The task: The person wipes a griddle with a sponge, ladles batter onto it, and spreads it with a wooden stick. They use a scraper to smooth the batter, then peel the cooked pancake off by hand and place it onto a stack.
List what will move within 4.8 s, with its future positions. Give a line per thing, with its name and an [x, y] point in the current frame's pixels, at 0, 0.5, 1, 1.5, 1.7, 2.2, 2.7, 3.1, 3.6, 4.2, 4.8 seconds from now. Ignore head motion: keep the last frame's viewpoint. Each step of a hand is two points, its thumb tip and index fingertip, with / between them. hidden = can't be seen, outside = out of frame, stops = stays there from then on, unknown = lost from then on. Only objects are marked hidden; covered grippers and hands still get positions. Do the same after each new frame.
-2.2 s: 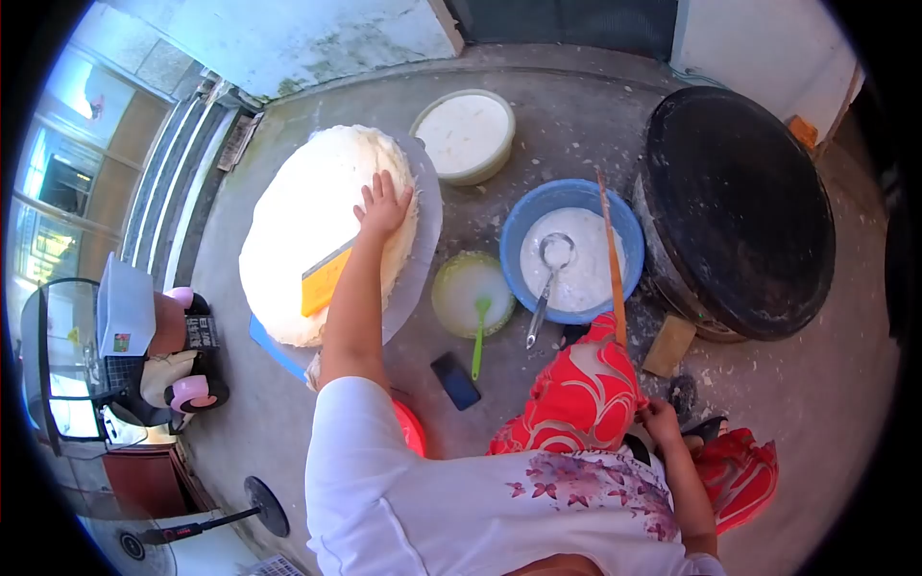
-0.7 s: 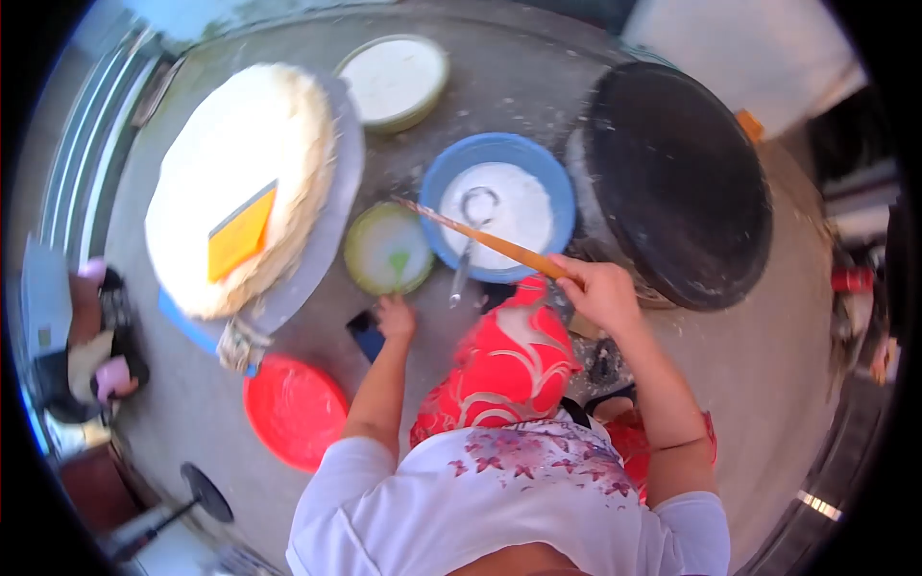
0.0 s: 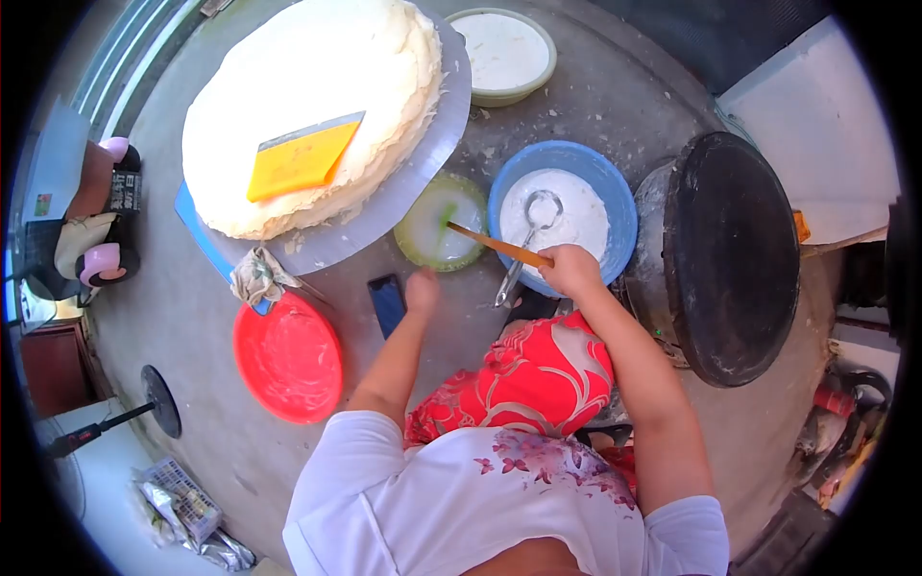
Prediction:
long wooden spreading stick: [507, 249] [506, 241] [603, 237] [581, 243] stops
tan rectangular sponge: [624, 356] [624, 356] [624, 356] [643, 345] [634, 343] [780, 296] [784, 268] [759, 245] [741, 256] [772, 325] [713, 240]
left hand: [432, 268]/[431, 271] [431, 269]/[429, 276] [456, 291]/[446, 270] [532, 380]/[527, 327] [555, 384]/[552, 328] [575, 354]/[561, 314] [647, 309]/[632, 279] [647, 292]/[630, 264] [623, 310]/[623, 279] [620, 310]/[606, 281] [613, 350]/[604, 316]
right hand: [547, 270]/[541, 262] [553, 265]/[538, 256] [600, 296]/[608, 278] [610, 342]/[641, 353] [602, 357]/[634, 347] [764, 319]/[778, 298] [770, 293]/[776, 278] [735, 277]/[737, 258] [723, 279]/[722, 265] [759, 353]/[771, 336] [695, 259]/[693, 237]

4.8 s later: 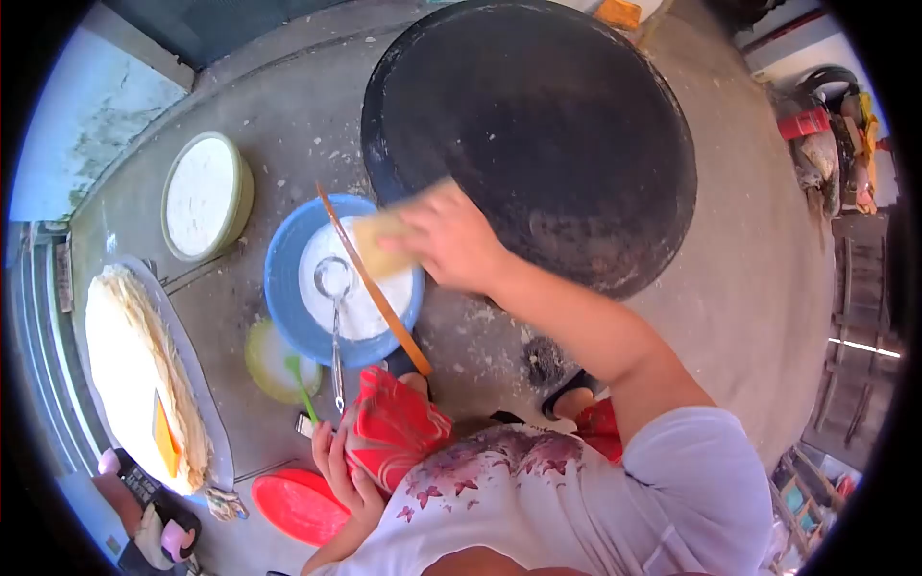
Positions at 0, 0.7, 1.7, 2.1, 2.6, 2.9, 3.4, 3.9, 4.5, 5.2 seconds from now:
long wooden spreading stick: [372, 288] [372, 288] [395, 312] [497, 316] [473, 331] [469, 330] [467, 337] [465, 324] [502, 323] [556, 213]
tan rectangular sponge: [399, 233] [503, 327] [487, 330] stops
metal ladle: [336, 320] [336, 320] [339, 321] [343, 306] [313, 299] [327, 324] [325, 315] [377, 318] [287, 339] [363, 168]
left hand: [358, 467]/[341, 434] [343, 501]/[330, 466] [331, 376]/[337, 377] [337, 330]/[351, 336] [326, 358]/[324, 356] [336, 368]/[336, 373] [320, 366]/[321, 368] [365, 354]/[380, 359] [285, 447]/[306, 439] [365, 251]/[377, 250]
right hand: [425, 251]/[388, 243] [492, 336]/[520, 319] [473, 405]/[469, 398] [555, 426]/[552, 419] [546, 428]/[543, 422] [548, 430]/[546, 425] [543, 431]/[540, 427] [545, 427]/[541, 422] [571, 442]/[570, 428] [634, 334]/[637, 295]

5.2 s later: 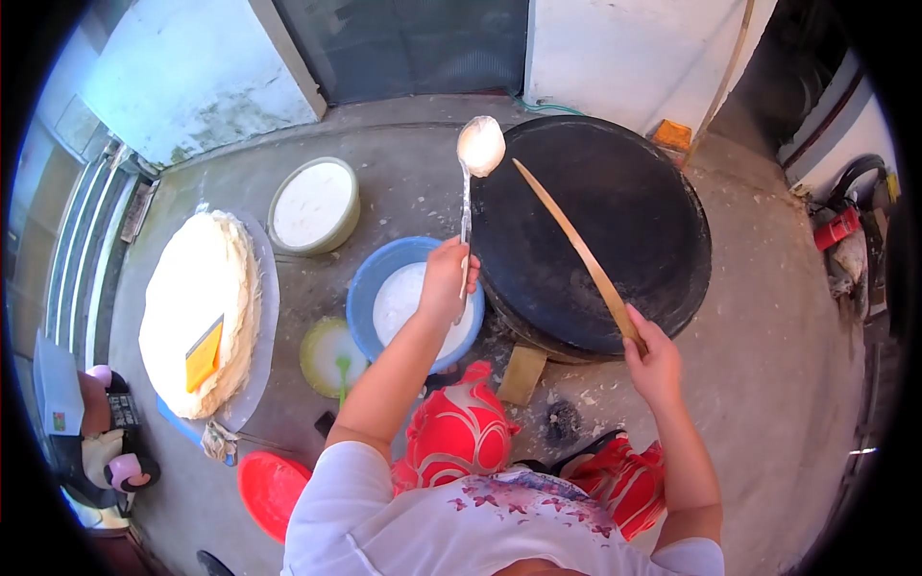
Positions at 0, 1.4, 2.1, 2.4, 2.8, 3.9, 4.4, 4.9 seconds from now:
long wooden spreading stick: [586, 256] [565, 224] [574, 210] [574, 205] [556, 206] [603, 183] [632, 207] [625, 210]
metal ladle: [467, 213] [491, 145] [406, 322] [409, 324] [408, 326] stops
left hand: [466, 247]/[473, 249] [476, 172]/[509, 161] [395, 345]/[413, 335] stops
right hand: [632, 343]/[634, 308] [597, 267]/[584, 240] [593, 250]/[592, 222] [589, 247]/[588, 219] [575, 248]/[578, 225] [607, 220]/[614, 194] [627, 248]/[643, 222] [622, 256]/[638, 223]

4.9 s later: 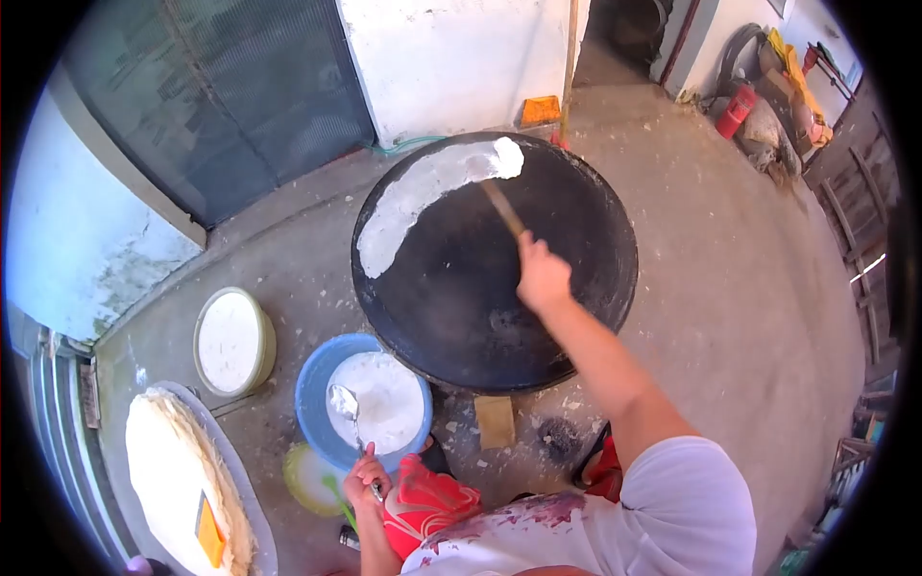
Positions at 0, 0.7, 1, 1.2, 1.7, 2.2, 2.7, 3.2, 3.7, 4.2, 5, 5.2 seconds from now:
long wooden spreading stick: [514, 226] [579, 244] [606, 208] [593, 216] [558, 227] [557, 227] [556, 248] [530, 260] [489, 282] [484, 310] [421, 357] [378, 338]
metal ladle: [359, 439] [340, 446] [320, 451] [328, 450] [354, 444] [346, 447] [340, 450] [336, 456] [336, 458] [334, 461] [320, 473] [319, 477]
left hand: [359, 458]/[368, 445] [346, 466]/[351, 454] [326, 480]/[335, 465] [334, 484]/[344, 467] [356, 475]/[371, 459] [351, 478]/[367, 464] [345, 482]/[362, 467] [342, 484]/[358, 469] [343, 486]/[359, 472] [339, 488]/[356, 476] [326, 499]/[343, 488] [325, 502]/[341, 490]
right hand: [532, 273]/[534, 233] [590, 284]/[595, 260] [616, 235]/[612, 219] [613, 245]/[602, 232] [571, 243]/[566, 234] [579, 253]/[574, 241] [575, 274]/[570, 261] [570, 285]/[561, 274] [518, 300]/[509, 288] [533, 331]/[521, 318] [452, 415]/[454, 395] [390, 382]/[393, 345]

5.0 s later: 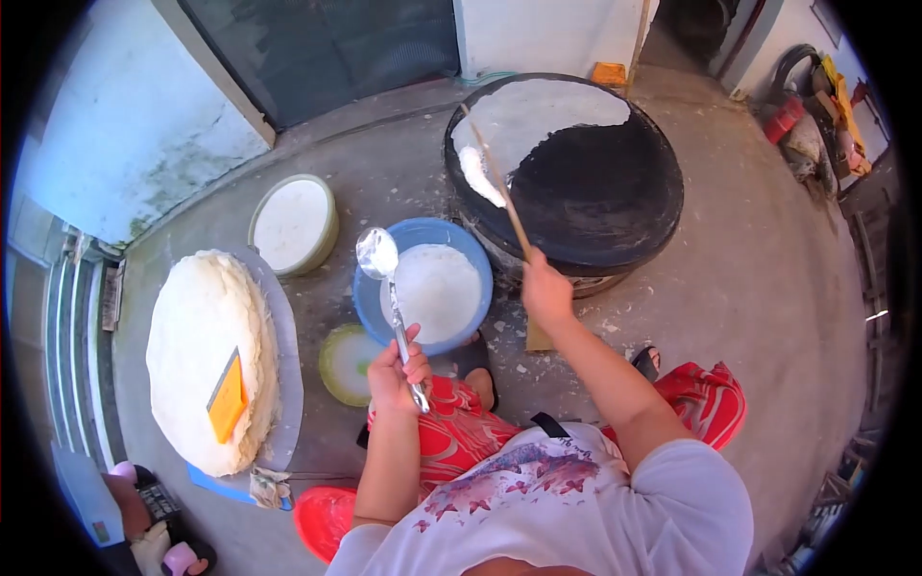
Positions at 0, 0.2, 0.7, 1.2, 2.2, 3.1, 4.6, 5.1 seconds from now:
long wooden spreading stick: [511, 212] [468, 201] [486, 222] [492, 259] [561, 274] [572, 291] [684, 195] [673, 172]
metal ladle: [395, 308] [392, 311] [382, 314] [382, 315] [394, 317] [419, 305] [462, 279] [468, 269]
left hand: [392, 340]/[414, 327] [391, 341]/[412, 329] [384, 347]/[404, 333] [384, 348]/[405, 334] [392, 339]/[413, 329] [412, 330]/[435, 320] [455, 301]/[473, 290] [460, 292]/[479, 281]
right hand: [530, 270]/[533, 253] [470, 243]/[480, 210] [482, 276]/[496, 237] [485, 306]/[503, 266] [551, 323]/[568, 281] [589, 330]/[588, 299] [700, 231]/[694, 208] [694, 198]/[688, 179]

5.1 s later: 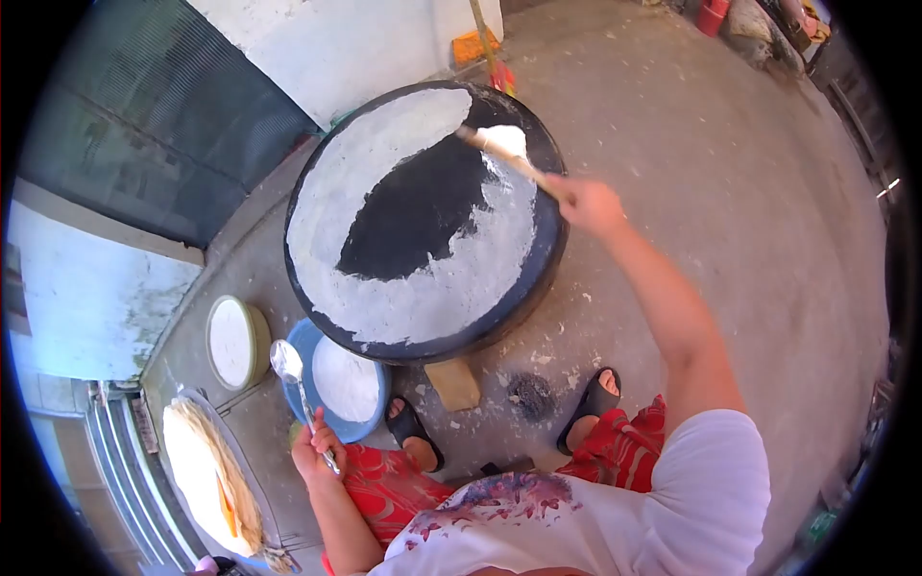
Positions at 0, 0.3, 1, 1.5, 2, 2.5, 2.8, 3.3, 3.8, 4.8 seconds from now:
long wooden spreading stick: [530, 173] [534, 138] [528, 129] [519, 156] [476, 201] [469, 200] [413, 233] [414, 257] [397, 337] [452, 250]
metal ladle: [304, 402] [301, 394] [303, 390] [298, 402] [291, 415] [284, 424] [287, 424] [286, 428] stops
left hand: [304, 423]/[315, 410] [303, 419]/[315, 405] [304, 419]/[316, 405] [301, 429]/[315, 417] [297, 440]/[308, 428] [293, 446]/[302, 435] [292, 447]/[302, 435] unknown
right hand: [576, 195]/[557, 173] [571, 161]/[548, 146] [549, 145]/[538, 135] [523, 175]/[515, 166] [505, 220]/[498, 209] [496, 234]/[496, 221] [440, 253]/[436, 240] [441, 274]/[435, 263] [421, 351]/[400, 331] [489, 301]/[477, 268]

